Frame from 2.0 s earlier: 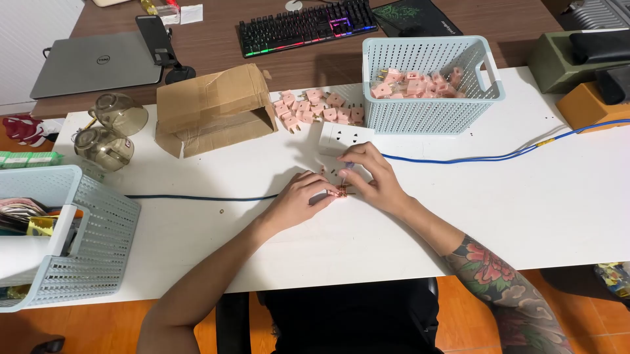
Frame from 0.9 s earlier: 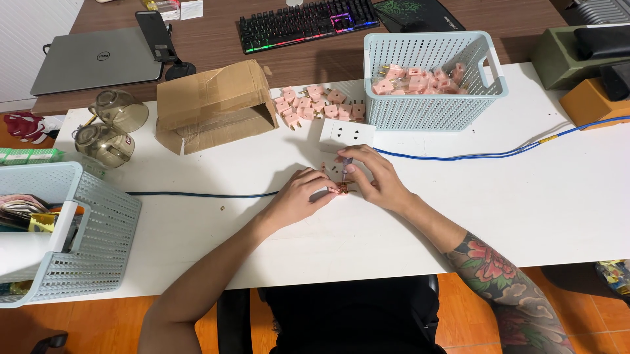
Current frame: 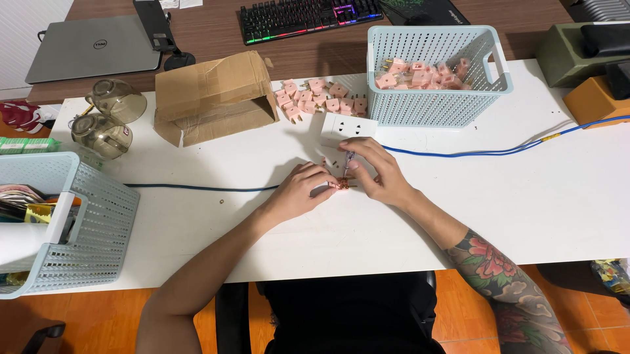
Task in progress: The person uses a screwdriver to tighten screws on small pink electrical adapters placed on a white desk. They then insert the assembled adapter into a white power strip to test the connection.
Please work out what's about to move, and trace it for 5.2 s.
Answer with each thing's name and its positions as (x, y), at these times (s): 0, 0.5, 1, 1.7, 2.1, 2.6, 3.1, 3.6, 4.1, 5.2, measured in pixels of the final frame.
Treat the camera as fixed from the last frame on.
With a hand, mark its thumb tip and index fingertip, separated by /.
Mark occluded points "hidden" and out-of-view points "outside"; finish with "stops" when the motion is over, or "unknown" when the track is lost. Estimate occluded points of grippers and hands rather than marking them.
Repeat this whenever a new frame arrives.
clear-handled tester screwdriver: (348, 162) (339, 168) (367, 146) (353, 157) (339, 164) stops
left hand: (335, 191)/(337, 185) (335, 191)/(336, 185) (333, 191)/(337, 184) (332, 191)/(337, 180) (331, 186)/(336, 181) (331, 187)/(333, 185) (337, 192)/(334, 182) (343, 173)/(341, 173) (340, 175)/(338, 171) (332, 170)/(334, 170)
right hand: (350, 162)/(341, 146) (343, 165)/(339, 149) (375, 144)/(383, 130) (371, 168)/(369, 161) (351, 187)/(352, 184) (348, 190)/(349, 186) (346, 188)/(346, 182) (348, 177)/(347, 172) (347, 178)/(343, 172) (340, 174)/(342, 170)

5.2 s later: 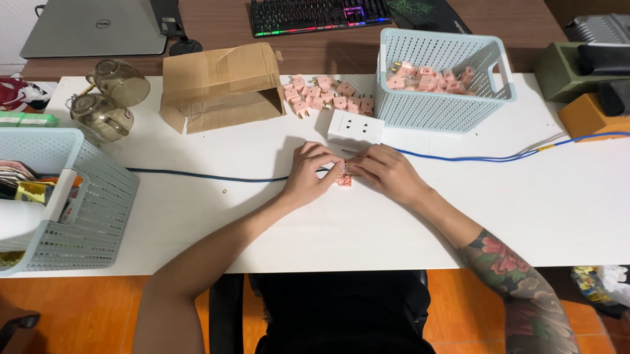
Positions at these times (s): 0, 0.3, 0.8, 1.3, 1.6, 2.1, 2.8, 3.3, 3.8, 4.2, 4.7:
left hand: (341, 165)/(342, 165) (339, 162)/(342, 162) (348, 168)/(345, 164) (344, 167)/(346, 167) (344, 167)/(345, 170) (339, 177)/(339, 174) (342, 178)/(339, 175) (341, 178)/(339, 175) (341, 178)/(339, 176) (345, 181)/(344, 173) (344, 180)/(340, 177)
right hand: (351, 168)/(352, 164) (350, 164)/(351, 161) (355, 168)/(354, 164) (355, 171)/(353, 168) (351, 171)/(353, 167) (361, 177)/(359, 172) (356, 181)/(356, 175) stops

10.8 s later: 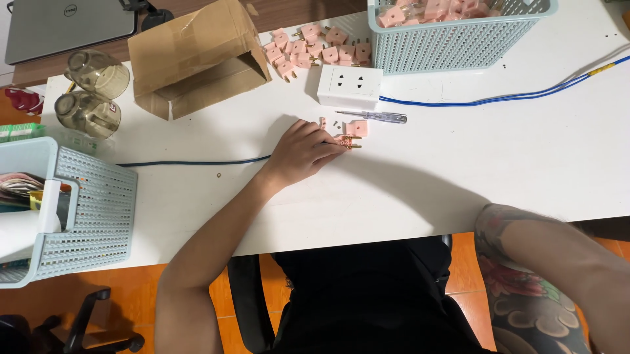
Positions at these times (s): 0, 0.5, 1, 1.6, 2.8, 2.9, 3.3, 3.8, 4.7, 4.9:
clear-handled tester screwdriver: (374, 115) (374, 115) (374, 115) (370, 110) (353, 117) (353, 117) (351, 120) (342, 125) stops
left hand: (339, 152)/(344, 149) (339, 146)/(342, 150) (339, 145)/(338, 148) (339, 143)/(336, 148) (338, 143)/(337, 149) (339, 143)/(338, 149) (339, 144)/(338, 149) (340, 147)/(334, 150) stops

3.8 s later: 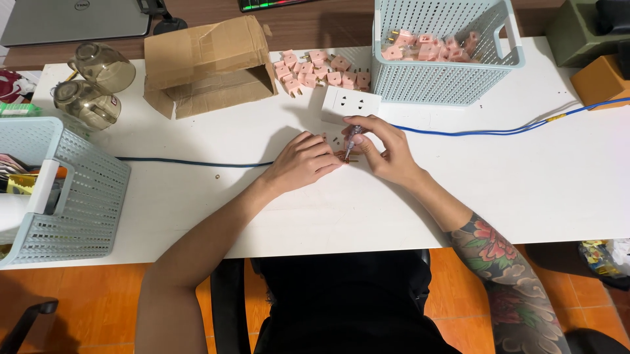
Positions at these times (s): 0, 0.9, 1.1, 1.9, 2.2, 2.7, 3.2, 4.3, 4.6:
clear-handled tester screwdriver: (351, 141) (353, 143) (352, 141) (353, 143) (353, 144) (352, 144) (351, 144) (368, 132) (389, 114)
left hand: (341, 163)/(336, 165) (340, 161)/(333, 165) (340, 160)/(332, 165) (339, 161)/(332, 165) (339, 160)/(332, 165) (339, 161)/(332, 165) (340, 161)/(332, 165) (342, 162)/(338, 162) (325, 140)/(328, 135)
right hand: (354, 136)/(346, 118) (347, 142)/(344, 125) (353, 140)/(346, 125) (349, 143)/(346, 126) (348, 143)/(343, 127) (352, 140)/(342, 123) (351, 144)/(344, 127) (365, 128)/(369, 103) (390, 111)/(392, 87)

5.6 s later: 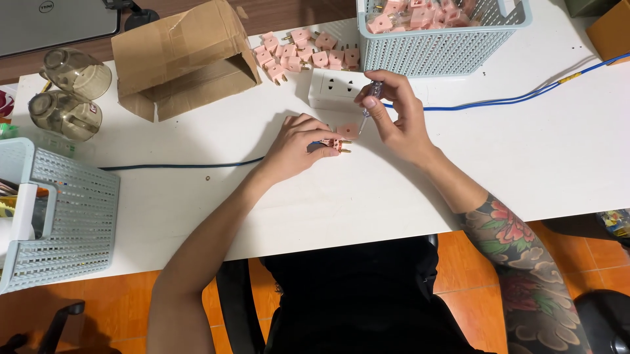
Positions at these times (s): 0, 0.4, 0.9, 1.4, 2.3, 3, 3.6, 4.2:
clear-handled tester screwdriver: (370, 103) (357, 109) (348, 119) (343, 123) (337, 133) stops
right hand: (366, 99)/(368, 73) (354, 111)/(358, 82) (346, 121)/(345, 96) (344, 127)/(343, 105) (337, 132)/(328, 112) stops

